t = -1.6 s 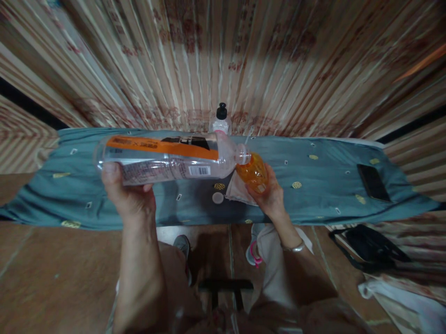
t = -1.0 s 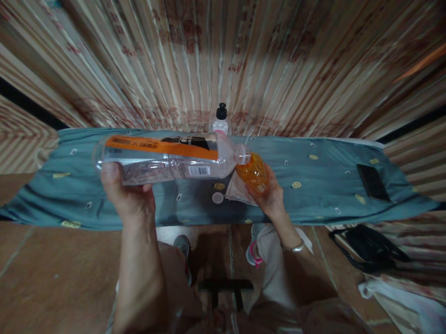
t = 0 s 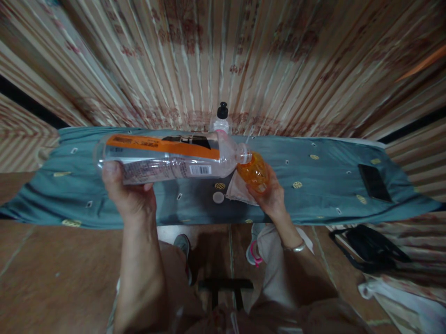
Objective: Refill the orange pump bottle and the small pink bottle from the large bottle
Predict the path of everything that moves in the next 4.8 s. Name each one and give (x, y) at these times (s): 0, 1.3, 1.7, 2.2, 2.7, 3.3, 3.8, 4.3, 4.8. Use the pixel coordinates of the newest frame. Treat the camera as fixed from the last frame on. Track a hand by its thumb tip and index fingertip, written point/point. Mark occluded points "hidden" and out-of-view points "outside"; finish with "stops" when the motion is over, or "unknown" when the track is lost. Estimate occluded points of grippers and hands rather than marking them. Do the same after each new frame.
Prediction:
left hand: (113, 161)/(129, 144) (109, 162)/(127, 143) (111, 163)/(131, 148) (112, 163)/(131, 144) (112, 162)/(126, 139) (110, 161)/(126, 140) (112, 161)/(125, 140) (112, 162)/(123, 137) (112, 161)/(118, 132)

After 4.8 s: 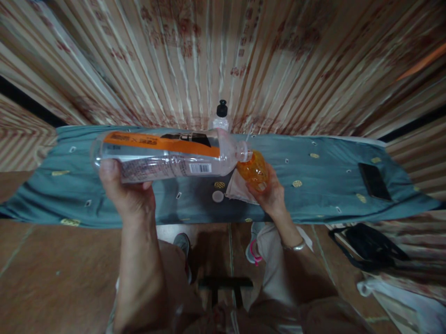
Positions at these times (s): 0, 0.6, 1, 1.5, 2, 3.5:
left hand: (109, 159)/(116, 130) (102, 160)/(123, 135) (107, 158)/(124, 136) (106, 159)/(125, 137) (107, 159)/(120, 135) (122, 156)/(138, 152)

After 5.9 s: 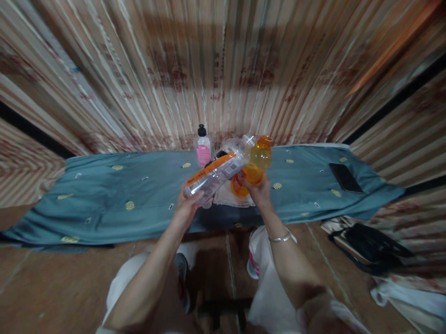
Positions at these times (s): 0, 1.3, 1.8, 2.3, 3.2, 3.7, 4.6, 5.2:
large clear bottle with orange label: (217, 173) (201, 172) (189, 169) (187, 171) (185, 176) stops
orange translucent bottle: (257, 161) (236, 165) (242, 166) (244, 167) (243, 164) (237, 166) (227, 170) (234, 173)
white tissue: (229, 197) (229, 197) (229, 197) (229, 197) (229, 197) (229, 197) (238, 202) (251, 184)
left hand: (205, 191)/(194, 180) (211, 199)/(194, 187) (203, 193)/(185, 187) unknown
right hand: (239, 177)/(248, 168) (222, 182)/(234, 171) (229, 180)/(241, 170) (233, 181)/(244, 171) (230, 186)/(241, 171) (245, 178)/(250, 164) (240, 197)/(240, 197) (248, 179)/(246, 177)

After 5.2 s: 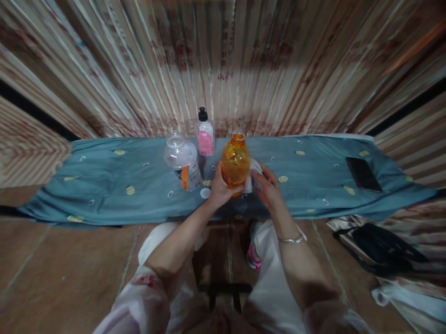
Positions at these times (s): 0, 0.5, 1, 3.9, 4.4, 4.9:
orange translucent bottle: (236, 163) (236, 163) (236, 164) (249, 154) (242, 169) (238, 165)
white tissue: (252, 175) (256, 175) (255, 148) hidden (235, 143) hidden
left hand: (244, 187)/(228, 162) (246, 189)/(228, 161) (245, 188)/(229, 160) (255, 167)/(248, 157) (248, 189)/(234, 159) (245, 188)/(229, 160)
right hand: (250, 170)/(248, 167) (253, 163)/(245, 160) (255, 149)/(246, 145) unknown

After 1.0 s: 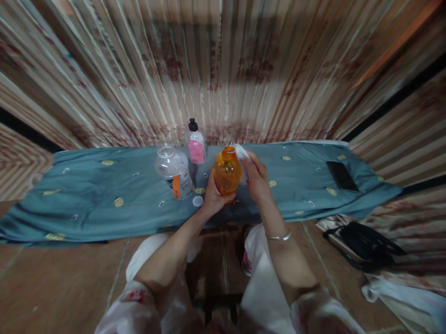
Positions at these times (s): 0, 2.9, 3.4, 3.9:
orange translucent bottle: (227, 172) (239, 162) (233, 176) (229, 172)
white tissue: (242, 158) hidden (224, 153) hidden
left hand: (237, 195)/(220, 168) (245, 174)/(238, 164) (239, 195)/(226, 167) (237, 195)/(221, 167)

